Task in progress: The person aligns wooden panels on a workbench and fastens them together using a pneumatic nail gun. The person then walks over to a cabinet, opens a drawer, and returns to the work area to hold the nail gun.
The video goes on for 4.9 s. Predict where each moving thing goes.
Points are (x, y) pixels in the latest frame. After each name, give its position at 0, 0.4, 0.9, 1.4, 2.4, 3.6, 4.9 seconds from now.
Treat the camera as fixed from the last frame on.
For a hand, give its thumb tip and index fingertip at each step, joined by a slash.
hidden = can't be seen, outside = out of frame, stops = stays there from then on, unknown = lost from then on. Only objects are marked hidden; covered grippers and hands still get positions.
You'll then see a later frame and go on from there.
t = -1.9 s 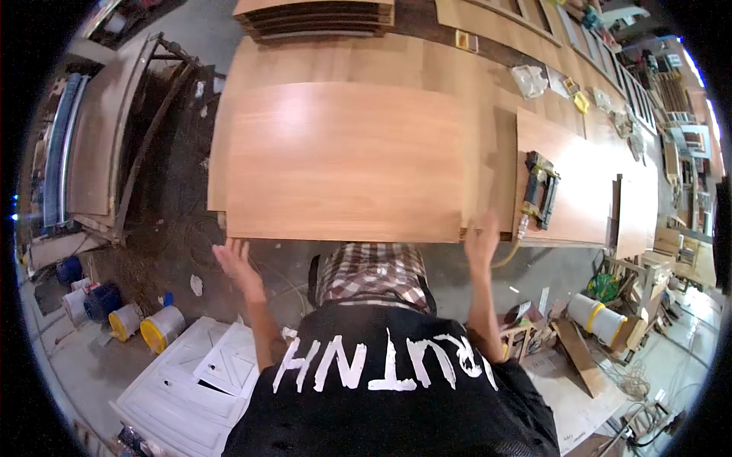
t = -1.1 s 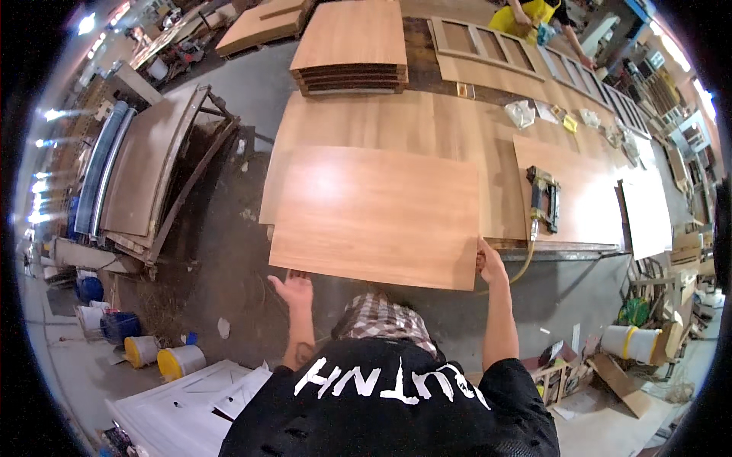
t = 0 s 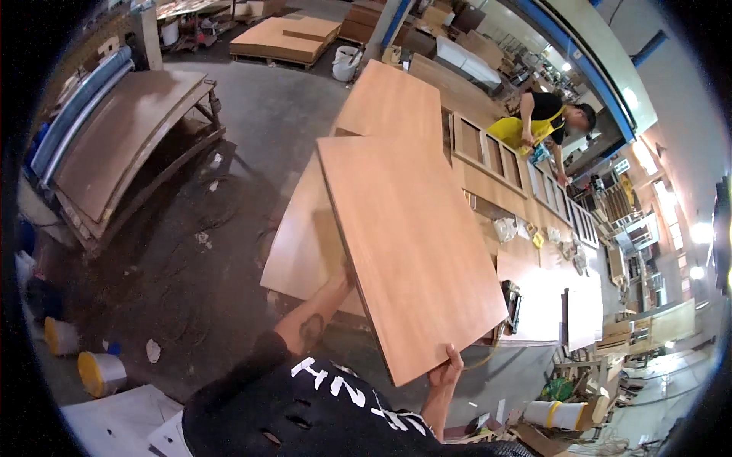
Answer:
light wood panel: (414, 254) (410, 186) (397, 124) (394, 114) hidden (452, 137) (452, 137)
yellow and black pneumatic nail gun: (511, 305) (511, 305) (511, 305) (511, 305) (511, 305) (506, 298) (578, 319)
left hand: (348, 238)/(371, 239) (356, 199)/(377, 209) (214, 248)/(241, 241) (197, 303)/(218, 288) (220, 322)/(234, 315) (440, 351)/(432, 356) (474, 343)/(463, 330)
right hand: (449, 346)/(447, 330) (421, 279)/(420, 277) (404, 180)/(397, 182) (396, 159)/(391, 164) (435, 287)/(425, 293) (484, 301)/(492, 297) (551, 340)/(556, 332)

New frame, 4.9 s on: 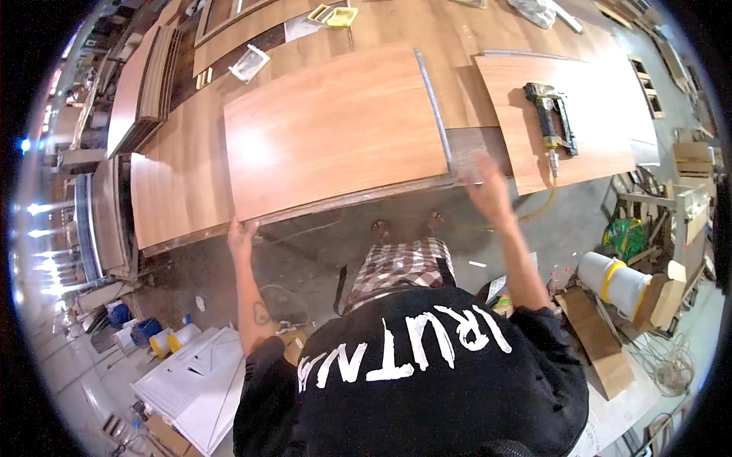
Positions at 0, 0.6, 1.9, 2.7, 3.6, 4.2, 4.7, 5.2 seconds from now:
light wood panel: (332, 135) (338, 140) (333, 142) (343, 134) (337, 138) (340, 156) (342, 155) (339, 147)
yellow and black pneumatic nail gun: (551, 115) (551, 115) (551, 115) (551, 115) (542, 162) (489, 201) (486, 208) (502, 201)
left hand: (258, 225)/(245, 213) (260, 221)/(242, 213) (252, 222)/(243, 217) (290, 197)/(276, 188) (429, 157)/(416, 135) (437, 155)/(422, 134) (439, 158)/(425, 135) (391, 145)/(369, 129)
right hand: (466, 175)/(477, 154) (444, 191)/(461, 169) (456, 186)/(462, 182) (453, 190)/(458, 185) (543, 164)/(542, 161) (478, 213)/(487, 212) (476, 218)/(485, 219) (491, 206)/(499, 204)

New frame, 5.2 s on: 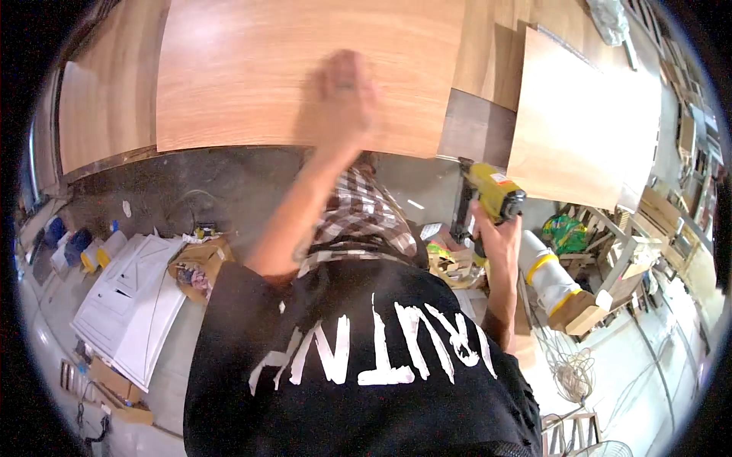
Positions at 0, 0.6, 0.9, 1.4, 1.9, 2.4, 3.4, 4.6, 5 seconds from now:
light wood panel: (307, 69) (244, 60) (238, 48) (242, 45) (244, 45) (250, 76) (263, 71) (307, 54) (313, 56)
yellow and black pneumatic nail gun: (488, 200) hidden outside outside outside (148, 131) (148, 138) (505, 8) (497, 9)
left hand: (378, 84)/(355, 54) outside outside outside (249, 79)/(215, 77) (232, 91)/(204, 97) (237, 78)/(212, 83) (448, 26)/outside (449, 26)/outside

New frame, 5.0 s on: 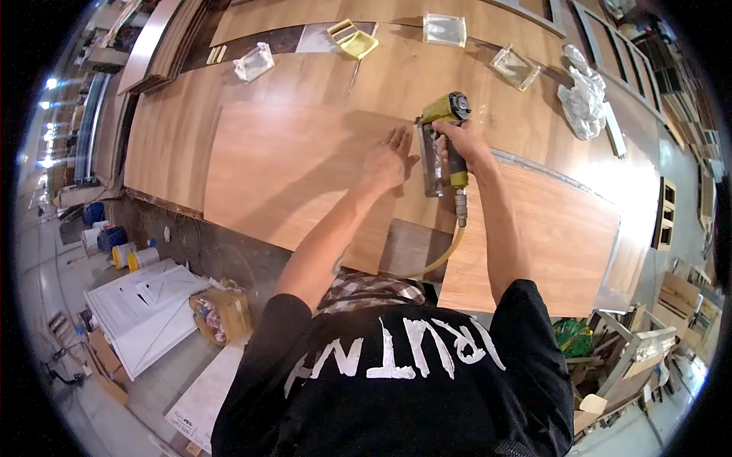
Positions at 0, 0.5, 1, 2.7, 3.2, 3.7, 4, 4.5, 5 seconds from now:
light wood panel: (307, 183) (304, 182) (304, 181) (263, 187) (272, 215) (284, 218) (268, 218) (243, 225) (159, 225)
yellow and black pneumatic nail gun: (445, 139) (444, 139) (445, 140) (490, 251) stops
left hand: (413, 157)/(406, 132) (416, 160)/(407, 132) (417, 160)/(407, 133) (214, 218)/(220, 211) (200, 239)/(213, 232) (211, 252)/(228, 235) (236, 229)/(247, 216) (256, 203)/(272, 200) (183, 194)/(193, 193)
right hand: (436, 125)/(439, 132) (433, 125)/(438, 134) (434, 127)/(439, 133) (414, 268)/(430, 264) (415, 289)/(421, 288) (393, 257)/(394, 255) (386, 267)/(385, 256) (316, 341)/(333, 322) (210, 326)/(227, 310)

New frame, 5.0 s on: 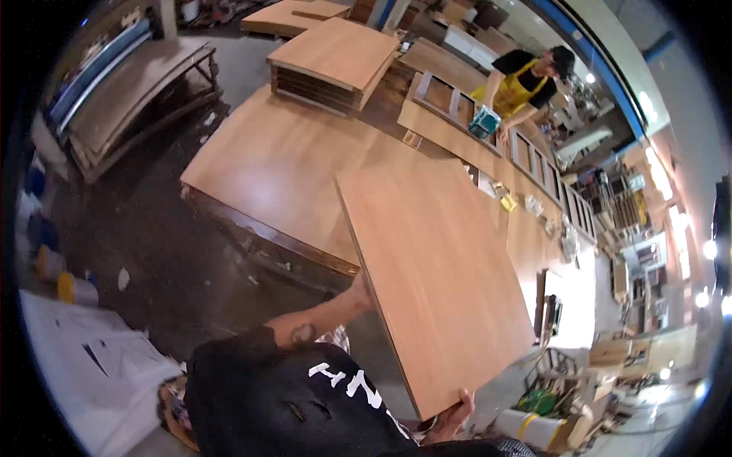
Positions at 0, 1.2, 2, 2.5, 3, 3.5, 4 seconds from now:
light wood panel: (444, 280) (301, 62) (308, 41) (324, 51) (342, 51) (352, 43) (352, 43)
left hand: (378, 256)/(399, 261) (262, 136)/(282, 141) (255, 103)/(256, 96) (259, 100)/(258, 92) (266, 80)/(265, 68) (324, 206)/(323, 201) (424, 289)/(421, 289)
right hand: (464, 393)/(464, 376) (284, 149)/(284, 148) (323, 116)/(347, 125) (346, 131)/(377, 132) (353, 119)/(376, 116) (381, 341)/(377, 342) (482, 410)/(471, 411)

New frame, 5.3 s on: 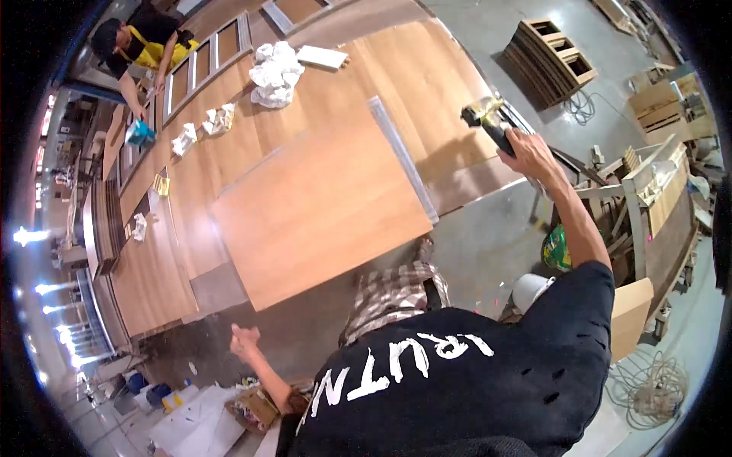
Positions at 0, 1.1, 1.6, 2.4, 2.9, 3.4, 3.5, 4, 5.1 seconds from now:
light wood panel: (320, 206) (318, 205) (317, 198) (319, 192) (326, 186) (326, 191) (321, 189) (317, 189) (335, 192)
yellow and black pneumatic nail gun: (498, 123) (480, 124) stops
left hand: (234, 324)/(245, 328) (271, 297)/(252, 281) (270, 287)/(256, 274) (264, 278)/(249, 265) (264, 269)/(253, 264) (259, 272)/(252, 268) (259, 272)/(252, 269) (262, 272)/(254, 269) (408, 193)/(389, 174)
right hand: (501, 151)/(511, 141) (440, 221)/(457, 194) (437, 216)/(449, 196) (429, 216)/(436, 202) (431, 218)/(444, 206) (438, 213)/(443, 204) (441, 211)/(445, 203) (444, 210)/(451, 200) (432, 224)/(439, 215)

